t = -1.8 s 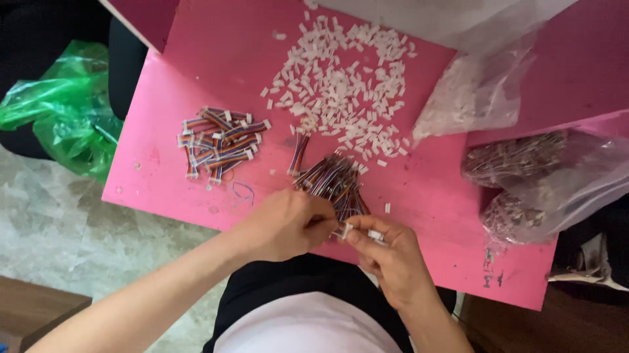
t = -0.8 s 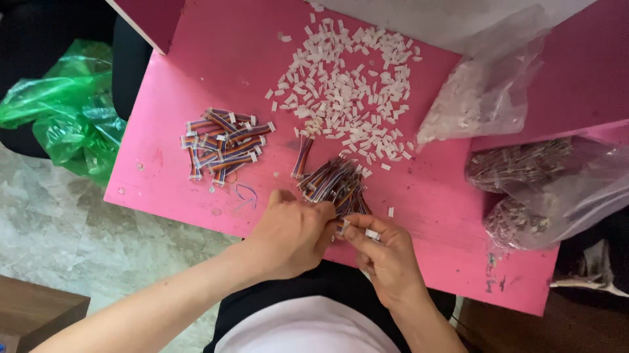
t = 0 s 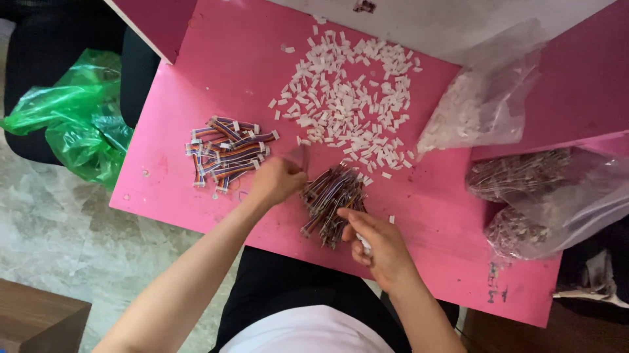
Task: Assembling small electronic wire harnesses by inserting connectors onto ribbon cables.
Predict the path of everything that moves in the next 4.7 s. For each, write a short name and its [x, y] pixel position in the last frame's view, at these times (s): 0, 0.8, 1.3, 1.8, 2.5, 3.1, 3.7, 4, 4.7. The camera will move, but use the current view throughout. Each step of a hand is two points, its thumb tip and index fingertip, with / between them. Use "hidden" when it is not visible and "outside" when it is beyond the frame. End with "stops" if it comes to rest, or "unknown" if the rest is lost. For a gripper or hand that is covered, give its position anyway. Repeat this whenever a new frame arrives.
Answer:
multicolored ribbon cable: [304, 160] [345, 252] [340, 250] [321, 261] [313, 265] [315, 267] [314, 268] [313, 268] [337, 250]
handful of white plastic connectors: [365, 244] hidden hidden [380, 257] [386, 273] hidden hidden hidden [381, 250]
left hand: [303, 178]/[294, 180] [361, 231]/[366, 241] [356, 225]/[365, 235] [344, 247]/[351, 255] [343, 262]/[342, 271] [342, 263]/[340, 272] [338, 262]/[344, 271] [340, 263]/[345, 269] [339, 257]/[339, 264]
right hand: [355, 218]/[341, 216] [377, 217]/[360, 217] [372, 216]/[361, 217] [369, 234]/[355, 219] [368, 256]/[358, 248] [369, 257]/[359, 249] [372, 261]/[361, 252] [366, 259]/[359, 252] [355, 251]/[352, 241]

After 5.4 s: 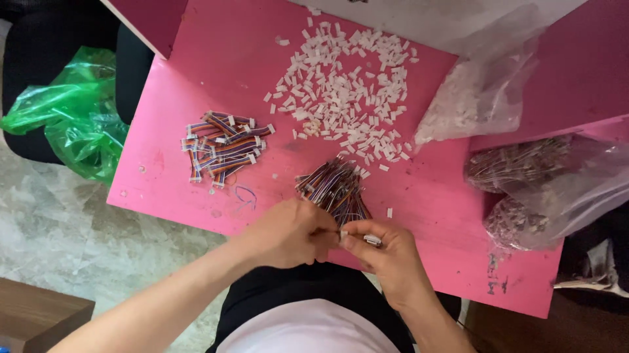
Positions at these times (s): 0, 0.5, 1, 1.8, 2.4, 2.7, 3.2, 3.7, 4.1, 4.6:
multicolored ribbon cable: [327, 232] [319, 223] [268, 171] [248, 154] stops
multicolored ribbon cable: hidden hidden hidden [333, 185] [332, 239] [329, 247] [324, 242] [321, 249] [327, 255] [329, 249]
handful of white plastic connectors: [372, 239] [361, 230] [360, 249] [350, 236] hidden hidden hidden [385, 249] hidden hidden
left hand: [330, 241]/[328, 244] [319, 228]/[314, 229] [274, 179]/[276, 172] [325, 209]/[326, 203] [343, 218]/[355, 224] [347, 231]/[357, 239] [347, 222]/[354, 233] [345, 233]/[352, 247] [349, 245]/[355, 256] [344, 251]/[349, 260]
right hand: [346, 241]/[343, 231] [342, 226]/[336, 220] [351, 214]/[337, 221] [336, 211]/[331, 219] [362, 206]/[345, 210] [363, 215]/[348, 216] [362, 206]/[352, 212] [377, 220]/[363, 221] [369, 233]/[359, 239] [361, 240]/[348, 236]

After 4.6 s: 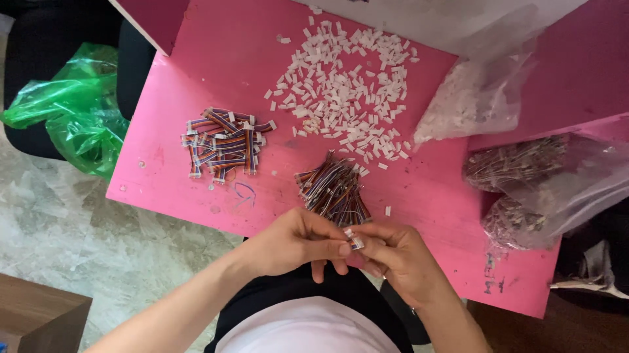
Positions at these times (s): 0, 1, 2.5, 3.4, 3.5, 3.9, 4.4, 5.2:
multicolored ribbon cable: [329, 248] [307, 247] [328, 225] [255, 148] [258, 147] [271, 146] stops
multicolored ribbon cable: hidden hidden hidden hidden hidden [326, 194] [341, 204] [356, 201]
handful of white plastic connectors: hidden hidden [375, 234] [391, 238] [394, 234] [347, 236] [359, 237] [379, 239]
left hand: [344, 250]/[349, 259] [338, 245]/[336, 257] [334, 232]/[331, 233] [264, 153]/[265, 152] [269, 156]/[266, 146] [312, 203]/[301, 200] [347, 228]/[354, 233] [360, 219]/[369, 225]
right hand: [361, 240]/[348, 236] [368, 241]/[355, 232] [350, 232]/[348, 225] [392, 204]/[374, 212] [399, 201]/[383, 205] [338, 204]/[324, 213] [353, 234]/[351, 241] [361, 236]/[361, 246]

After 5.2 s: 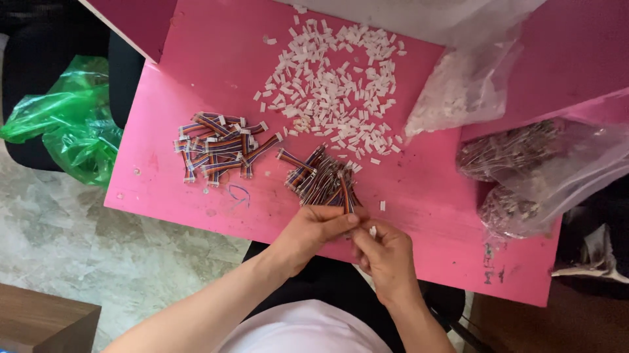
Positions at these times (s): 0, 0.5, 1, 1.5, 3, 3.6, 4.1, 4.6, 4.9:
multicolored ribbon cable: [347, 196] [328, 241] [246, 224] [220, 214] [205, 239] [221, 236] [250, 224] [245, 218] [252, 210]
handful of white plastic connectors: [372, 232] [381, 238] [325, 222] [301, 224] [309, 255] [314, 245] [317, 238] stops
left hand: [351, 214]/[361, 219] [344, 219]/[357, 229] [286, 201]/[298, 209] [260, 207]/[267, 226] [254, 235]/[253, 251] [259, 233]/[262, 243] [263, 230]/[260, 238] [254, 228]/[251, 233] [264, 216]/[262, 229]
right hand: [354, 230]/[355, 240] [368, 202]/[346, 206] [334, 192]/[316, 176] [300, 203]/[280, 194] [302, 235]/[290, 225] [296, 240]/[289, 230] [288, 233]/[286, 223] [286, 230]/[285, 219] [287, 218]/[283, 213]

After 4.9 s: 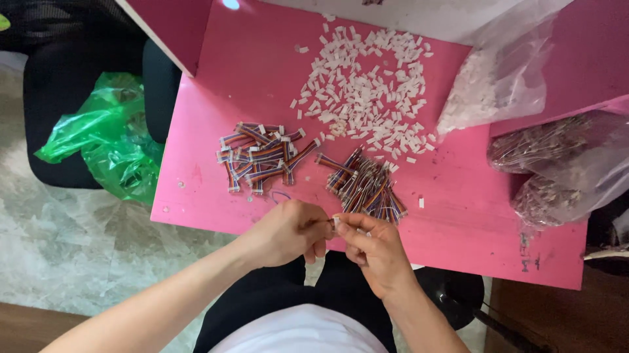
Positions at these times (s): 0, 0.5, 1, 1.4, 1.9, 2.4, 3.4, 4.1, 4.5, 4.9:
multicolored ribbon cable: [322, 223] [322, 214] [264, 176] stops
multicolored ribbon cable: [336, 165] [336, 165] [339, 168] [355, 177] [339, 216] [340, 245] [324, 245] [327, 252] [326, 254] [309, 253]
handful of white plastic connectors: [373, 240] [371, 240] [368, 240] [357, 233] hidden hidden [368, 245] [370, 251] [372, 255] [373, 259]
left hand: [327, 227]/[324, 239] [325, 222]/[320, 222] [326, 168]/[323, 157] [344, 191]/[347, 192] [342, 189]/[355, 195] [359, 224]/[367, 229] [338, 232]/[346, 241] [338, 245]/[347, 252] [338, 248]/[345, 255] [336, 249]/[336, 258]
right hand: [343, 226]/[336, 222] [342, 223]/[339, 215] [362, 212]/[350, 215] [349, 208]/[340, 211] [354, 234]/[341, 232] [375, 210]/[359, 209] [361, 225]/[344, 212] [352, 214]/[332, 222] [357, 245]/[343, 235] [370, 240]/[354, 234]

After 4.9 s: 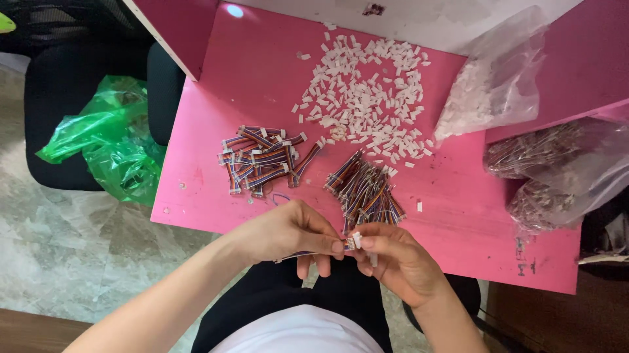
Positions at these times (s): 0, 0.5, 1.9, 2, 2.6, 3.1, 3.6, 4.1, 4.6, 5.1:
multicolored ribbon cable: [313, 251] [312, 249] [329, 230] [328, 226] [335, 234] [282, 170] [268, 181] stops
multicolored ribbon cable: hidden hidden hidden hidden hidden hidden [358, 173] [341, 197] [339, 240] [320, 247]
handful of white plastic connectors: [374, 259] [377, 259] [373, 239] [373, 236] [373, 243] [395, 237] [365, 228] [368, 235] [371, 243] [374, 252]
left hand: [338, 248]/[337, 258] [341, 244]/[336, 256] [335, 236]/[324, 246] [335, 235]/[325, 246] [329, 242]/[323, 245] [299, 171]/[293, 164] [343, 185]/[343, 189] [343, 184]/[358, 187] [358, 229]/[365, 238] [340, 235]/[349, 242]
right hand: [371, 240]/[355, 234] [369, 243]/[357, 233] [347, 241]/[345, 232] [350, 241]/[346, 229] [349, 245]/[345, 233] [394, 210]/[383, 212] [363, 201]/[355, 202] [348, 227]/[347, 244] [373, 213]/[360, 214] [364, 233]/[352, 221]

